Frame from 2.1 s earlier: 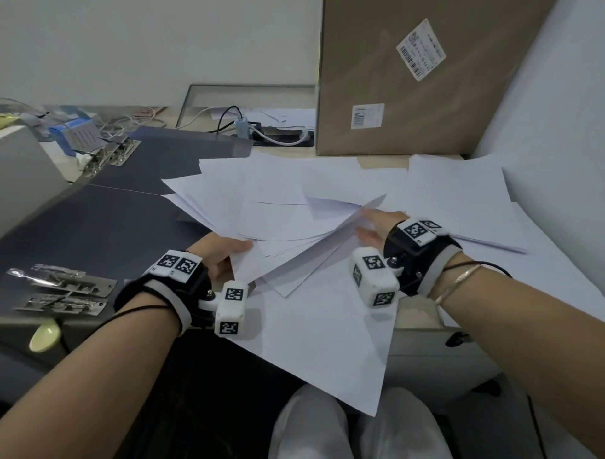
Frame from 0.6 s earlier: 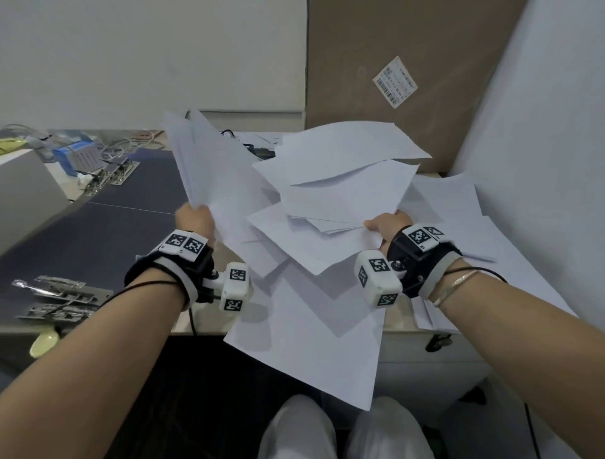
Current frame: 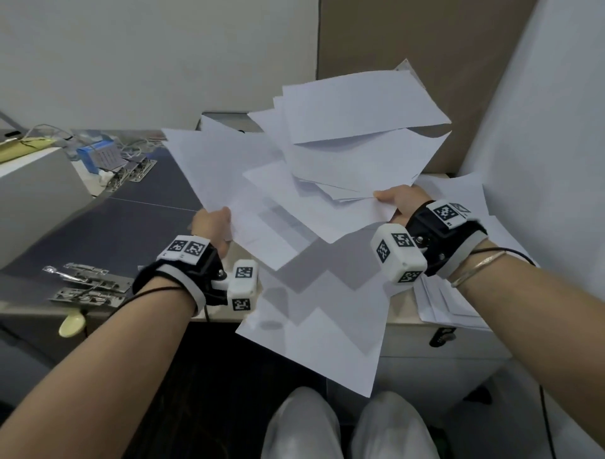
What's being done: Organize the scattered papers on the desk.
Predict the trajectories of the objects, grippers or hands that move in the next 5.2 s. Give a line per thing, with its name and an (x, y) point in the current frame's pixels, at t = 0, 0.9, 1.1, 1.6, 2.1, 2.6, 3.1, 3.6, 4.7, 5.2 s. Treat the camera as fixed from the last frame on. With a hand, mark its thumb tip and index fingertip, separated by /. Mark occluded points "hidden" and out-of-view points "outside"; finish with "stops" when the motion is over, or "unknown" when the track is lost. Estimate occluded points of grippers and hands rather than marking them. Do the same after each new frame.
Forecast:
bunch of white paper sheets: (307, 175) (298, 237) (301, 229) (301, 231) (307, 232) (310, 252) (308, 247) (299, 239) (302, 270) (300, 251)
left hand: (229, 211)/(233, 208) (261, 262)/(251, 258) (259, 257)/(251, 253) (255, 261)/(251, 251) (257, 263)/(252, 255) (260, 258)/(256, 262) (281, 272)/(268, 274) (251, 265)/(247, 256) (254, 243)/(269, 260) (262, 273)/(252, 264)
right hand: (374, 199)/(377, 193) (346, 251)/(355, 253) (370, 228)/(378, 234) (384, 210)/(404, 208) (408, 220)/(419, 217) (363, 258)/(364, 259) (309, 275)/(306, 299) (410, 246)/(434, 234) (362, 244)/(345, 234) (341, 274)/(337, 263)

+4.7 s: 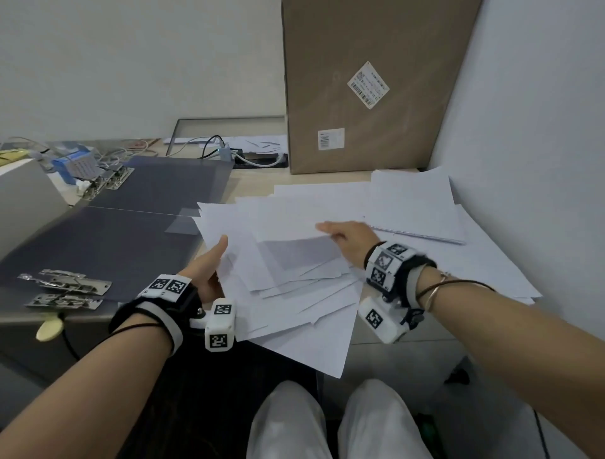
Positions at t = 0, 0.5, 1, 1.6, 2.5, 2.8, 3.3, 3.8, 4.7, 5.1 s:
bunch of white paper sheets: (279, 260) (277, 244) (268, 228) (278, 235) (272, 259) (266, 240) (275, 151) (282, 145) (278, 157) (278, 142)
left hand: (231, 237)/(247, 253) (241, 267)/(232, 260) (228, 262)/(230, 252) (229, 266)/(234, 253) (240, 259)/(246, 263) (226, 267)/(226, 257) (228, 198)/(232, 186) (246, 154)/(243, 148) (236, 159)/(234, 157) (242, 156)/(239, 148)
right hand: (333, 232)/(318, 224) (315, 262)/(312, 253) (365, 225)/(373, 230) (362, 218)/(372, 224) (336, 272)/(307, 255) (337, 241)/(328, 229) (344, 165)/(342, 156) (321, 147)/(334, 150) (319, 151)/(332, 156) (318, 151)/(323, 147)

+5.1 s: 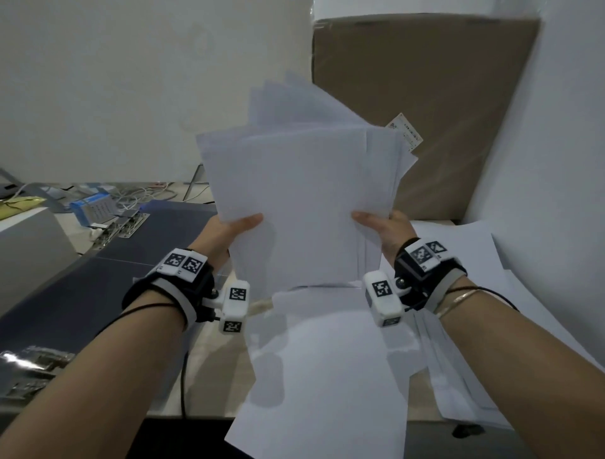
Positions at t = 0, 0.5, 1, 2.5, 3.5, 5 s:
bunch of white paper sheets: (304, 203) (303, 217) (303, 215) (333, 247) (304, 280) (329, 285)
left hand: (263, 219)/(261, 209) (260, 225)/(253, 214) (260, 226)/(260, 216) (297, 260)/(283, 261) (221, 289)/(216, 294) (284, 279)/(278, 273)
right hand: (349, 214)/(355, 208) (353, 218)/(356, 212) (347, 225)/(352, 214) (372, 277)/(371, 274) (379, 313)/(375, 308) (378, 291)/(377, 298)

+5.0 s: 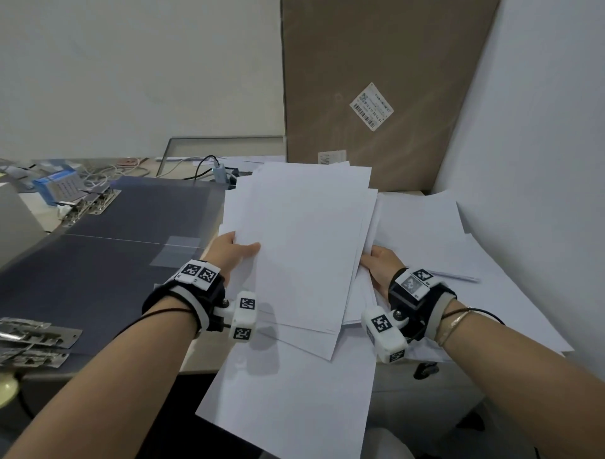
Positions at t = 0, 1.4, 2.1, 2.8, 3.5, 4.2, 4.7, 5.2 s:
bunch of white paper sheets: (302, 251) (310, 241) (280, 267) (291, 265) (298, 244) (279, 265) (286, 268) (281, 279)
left hand: (259, 247)/(254, 242) (242, 269)/(246, 262) (242, 287)/(236, 284) (220, 283)/(229, 267) (223, 281)/(228, 280) (241, 288)/(239, 283) (224, 277)/(221, 274) (230, 284)/(229, 275)
right hand: (349, 254)/(347, 261) (385, 229)/(382, 224) (355, 263)/(358, 265) (369, 253)/(367, 252) (376, 225)/(379, 224) (339, 273)/(349, 277) (388, 253)/(387, 253) (349, 239)/(342, 236)

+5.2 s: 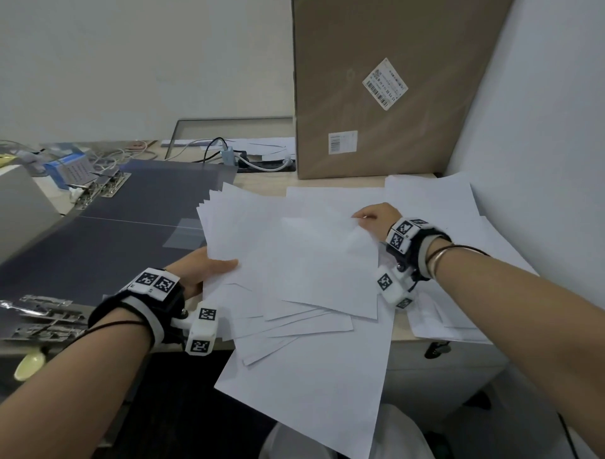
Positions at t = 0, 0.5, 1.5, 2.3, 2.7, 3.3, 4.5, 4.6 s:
bunch of white paper sheets: (293, 260) (292, 240) (285, 256) (290, 243) (263, 249) (279, 260) (284, 154) (284, 153)
left hand: (244, 265)/(242, 257) (232, 246)/(234, 244) (246, 271)/(242, 259) (226, 271)/(228, 256) (210, 272)/(208, 265) (251, 270)/(243, 258) (255, 168)/(256, 156) (256, 165)/(256, 153)
right hand: (362, 221)/(354, 218) (366, 232)/(374, 229) (340, 255)/(347, 266) (378, 233)/(390, 241) (435, 194)/(438, 200) (324, 257)/(327, 255) (328, 153)/(342, 168) (326, 158)/(337, 164)

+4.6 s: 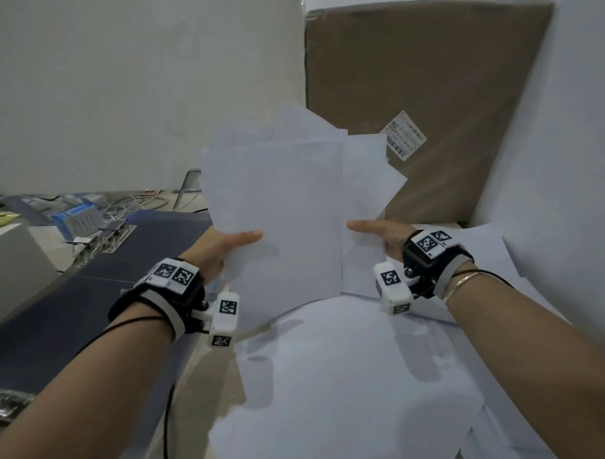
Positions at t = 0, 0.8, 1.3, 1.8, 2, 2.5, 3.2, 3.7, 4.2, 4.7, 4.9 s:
bunch of white paper sheets: (295, 216) (295, 228) (292, 227) (317, 272) (313, 277) (283, 323) (315, 318) (312, 319) (309, 324) (303, 301) (304, 301)
left hand: (264, 234)/(265, 216) (264, 258)/(259, 243) (243, 265)/(239, 254) (262, 329)/(264, 315) (253, 342)/(255, 338) (235, 347)/(223, 355) (260, 319)/(260, 332) (243, 321)/(235, 332) (269, 334)/(260, 322) (254, 317)/(249, 309) (257, 317)/(251, 307)
right hand: (342, 223)/(353, 222) (348, 252)/(350, 240) (372, 244)/(373, 240) (422, 271)/(421, 281) (451, 275)/(470, 292) (470, 285)/(464, 295) (380, 349)/(391, 370) (396, 321)/(400, 318) (368, 315)/(370, 296) (375, 317)/(386, 306) (369, 324)/(383, 311)

